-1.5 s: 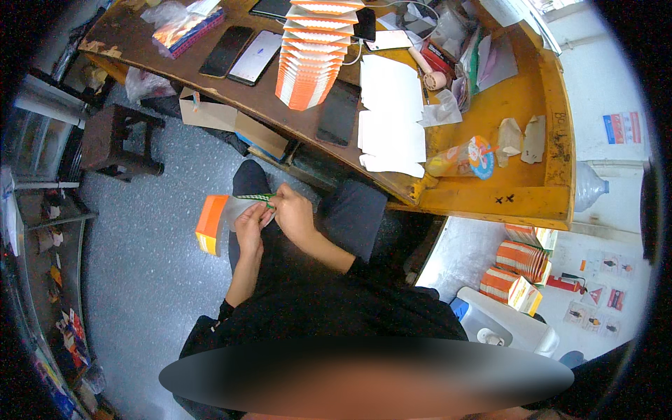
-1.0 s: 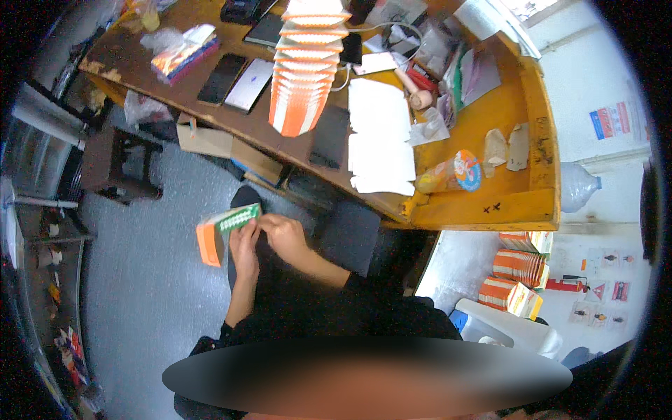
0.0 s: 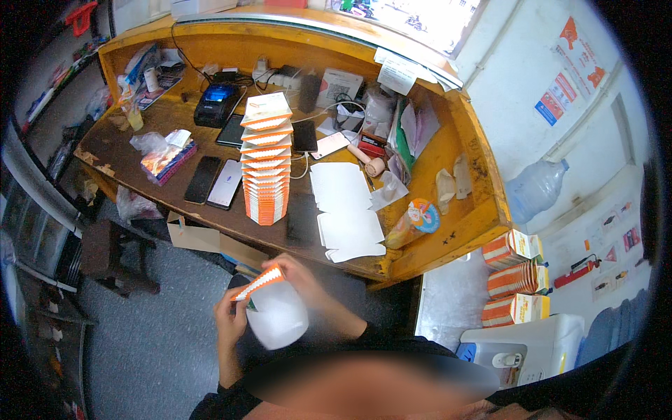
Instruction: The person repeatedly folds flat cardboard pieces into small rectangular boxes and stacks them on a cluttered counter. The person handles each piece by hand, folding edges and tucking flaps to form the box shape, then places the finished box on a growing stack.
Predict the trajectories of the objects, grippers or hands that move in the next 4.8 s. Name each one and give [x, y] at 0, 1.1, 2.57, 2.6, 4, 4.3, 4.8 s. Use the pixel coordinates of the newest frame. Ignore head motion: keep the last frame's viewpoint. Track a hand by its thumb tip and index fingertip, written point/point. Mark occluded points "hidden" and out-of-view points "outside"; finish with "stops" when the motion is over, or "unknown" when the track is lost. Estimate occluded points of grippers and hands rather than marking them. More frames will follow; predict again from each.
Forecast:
orange, yellow and white cardboard food box: [273, 307] [233, 293] [287, 140] [281, 140] [277, 162] [274, 164] [271, 159]
left hand: [246, 297]/[243, 289] [246, 292]/[238, 283] [292, 191]/[280, 176] [293, 189]/[281, 174] [279, 143]/[270, 126] [274, 144]/[267, 129] [282, 153]/[268, 129]
right hand: [273, 281]/[266, 265] [262, 302]/[252, 284] [271, 146]/[319, 128] [268, 143]/[317, 125] [278, 168]/[296, 175] [297, 180]/[305, 183] [326, 231]/[340, 222]

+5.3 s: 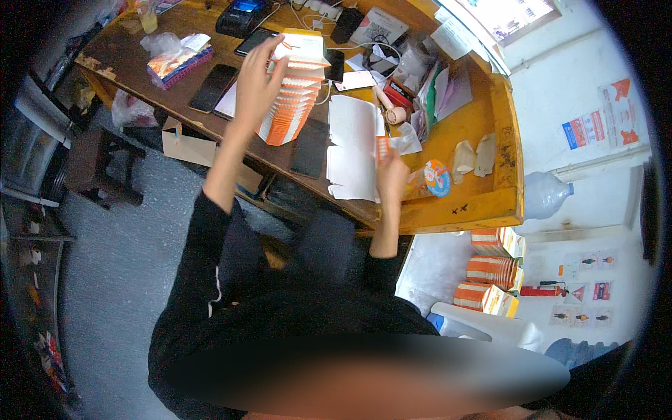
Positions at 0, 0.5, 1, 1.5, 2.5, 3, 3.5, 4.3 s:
orange, yellow and white cardboard food box: [355, 147] [357, 172] [319, 179] [197, 208] [233, 191] [240, 202] [240, 217] [244, 221]
left hand: [293, 66]/[283, 42] [334, 182]/[332, 167] [315, 226]/[315, 219] [234, 211]/[222, 202] [219, 208]/[205, 186] [218, 198]/[210, 188] [228, 201]/[230, 197] [238, 203]/[233, 195]
right hand: [385, 153]/[385, 154] [389, 213]/[395, 201] [349, 210]/[344, 197] [262, 206]/[255, 198] [249, 202]/[237, 183] [252, 198]/[242, 186] [241, 195]/[239, 186] [247, 195]/[245, 186]

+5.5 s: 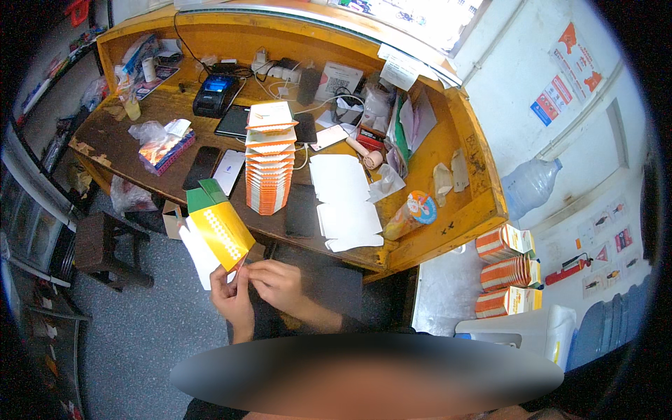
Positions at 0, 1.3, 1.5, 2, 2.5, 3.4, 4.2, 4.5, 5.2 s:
orange, yellow and white cardboard food box: [215, 233] [214, 270] [219, 269] [225, 242] [224, 271] [211, 267] [223, 265] [229, 279] [216, 296]
left hand: [242, 271]/[231, 266] [264, 288]/[254, 274] [262, 283]/[254, 273] [265, 272]/[262, 266] [237, 272]/[236, 265] [236, 271]/[236, 265] [224, 271]/[223, 262] [233, 271]/[231, 268] [238, 278]/[232, 270]
right hand: [252, 278]/[246, 270] [251, 263]/[257, 269] [252, 262]/[256, 268] [267, 254]/[266, 251] [255, 270]/[249, 263] [250, 273]/[244, 265] [247, 280]/[239, 262] [252, 263]/[250, 259] [246, 276]/[246, 271]

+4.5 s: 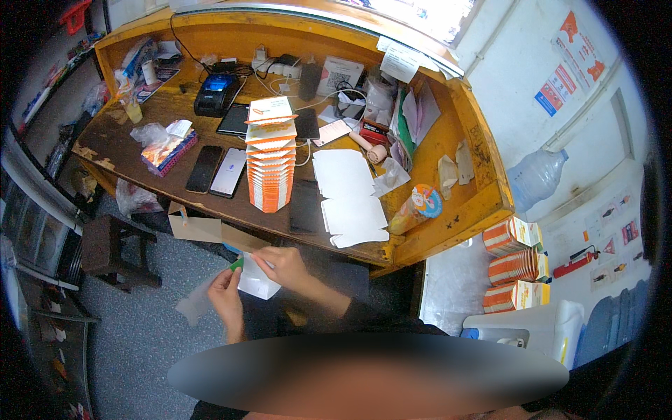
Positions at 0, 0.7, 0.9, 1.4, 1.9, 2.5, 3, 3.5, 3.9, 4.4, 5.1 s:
orange, yellow and white cardboard food box: [233, 277] [221, 294] [215, 266] [244, 261] [245, 252] [263, 298] [248, 288] [242, 279] [238, 277] [237, 278] [232, 246]
left hand: [238, 270]/[236, 266] [242, 276]/[237, 269] [239, 272]/[235, 265] [267, 283]/[255, 262] [231, 271]/[224, 263] [244, 276]/[242, 272] [243, 275]/[241, 272] [245, 271]/[243, 266] [248, 274]/[243, 266] [245, 277]/[239, 269] [260, 295]/[265, 288]
right hand: [256, 261]/[254, 257] [250, 274]/[250, 269] [251, 284]/[246, 276] [262, 269]/[251, 257] [263, 268]/[253, 261] [256, 264]/[256, 260] [251, 273]/[250, 268] [254, 268]/[251, 262] [257, 275]/[251, 267] [263, 277]/[252, 271] [280, 234]/[265, 232]

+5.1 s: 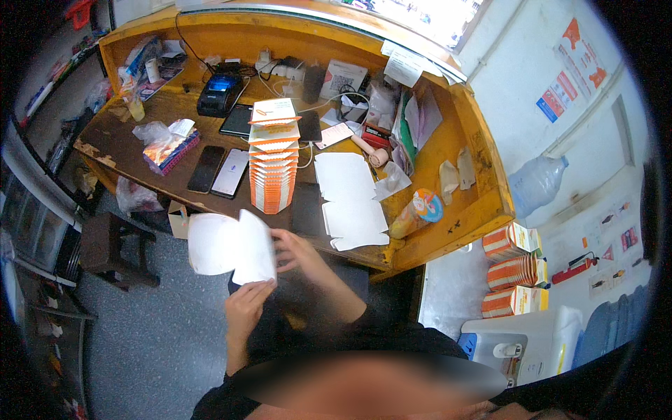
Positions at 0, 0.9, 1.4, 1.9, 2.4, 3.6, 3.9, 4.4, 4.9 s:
orange, yellow and white cardboard food box: [233, 247] [219, 309] [215, 315] [215, 316] [204, 289] [275, 300] [276, 280] [261, 273] [268, 263]
left hand: [259, 296]/[265, 290] [251, 305]/[247, 307] [240, 296]/[245, 297] [240, 298]/[244, 297] [233, 292]/[235, 287] [243, 274]/[250, 278] [249, 274]/[251, 268] [244, 279]/[238, 267] [254, 272]/[253, 263]
right hand: [281, 236]/[266, 233] [257, 296]/[262, 296] [253, 294]/[253, 295] [252, 299]/[252, 298] [245, 298]/[241, 290] [269, 270]/[268, 271] [278, 263]/[278, 259] [281, 273]/[275, 254] [302, 259]/[282, 234]

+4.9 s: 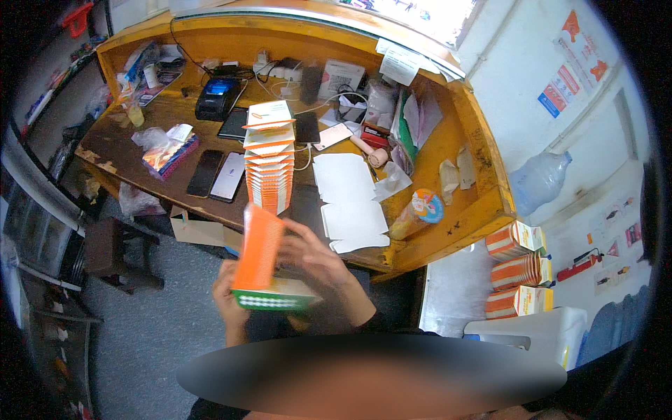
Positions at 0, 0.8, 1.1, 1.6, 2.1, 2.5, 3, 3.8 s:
orange, yellow and white cardboard food box: [269, 113] [270, 132] [263, 147] hidden hidden hidden hidden hidden
orange, yellow and white cardboard food box: [265, 268] [359, 223] [298, 151] [276, 147] [276, 148] [277, 153] [272, 135] [266, 114]
left hand: [251, 277]/[250, 267] [302, 162]/[290, 151] [292, 197]/[281, 175] [298, 197]/[286, 170] [293, 147]/[287, 132] [288, 151]/[276, 115] [262, 99]/[263, 106] [253, 190]/[260, 180]
right hand: [298, 263]/[279, 238] [359, 233]/[341, 205] [286, 154]/[322, 134] [280, 154]/[302, 142] [278, 158]/[293, 155] [281, 167]/[300, 167] [323, 221]/[340, 211] [365, 190]/[369, 196]

